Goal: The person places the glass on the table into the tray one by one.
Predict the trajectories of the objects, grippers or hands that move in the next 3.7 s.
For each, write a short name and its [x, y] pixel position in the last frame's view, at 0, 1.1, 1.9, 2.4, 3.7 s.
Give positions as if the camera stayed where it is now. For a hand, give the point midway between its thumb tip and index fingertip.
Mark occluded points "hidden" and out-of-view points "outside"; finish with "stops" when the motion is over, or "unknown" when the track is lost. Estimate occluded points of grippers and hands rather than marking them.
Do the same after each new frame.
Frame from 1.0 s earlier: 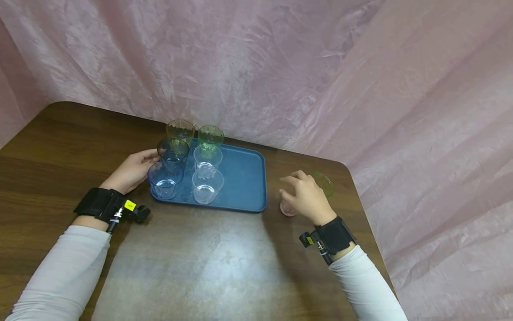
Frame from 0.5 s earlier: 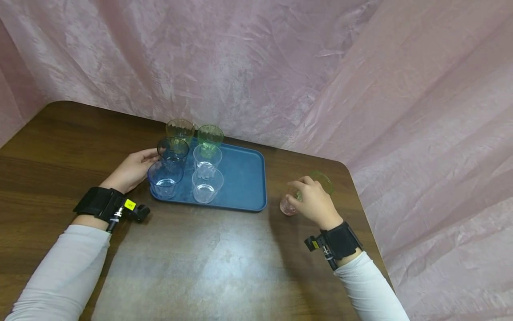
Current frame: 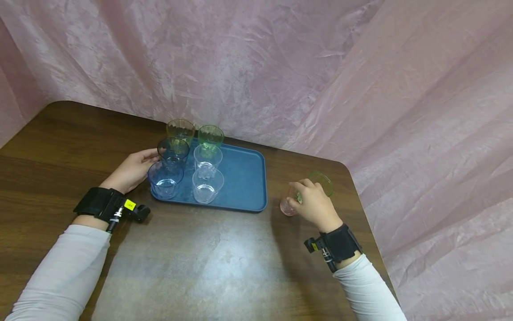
pink translucent glass: [292, 201] [291, 202] [287, 200] [282, 185] [238, 144]
right hand: [286, 191] [282, 194] [277, 194] [272, 183] [230, 139]

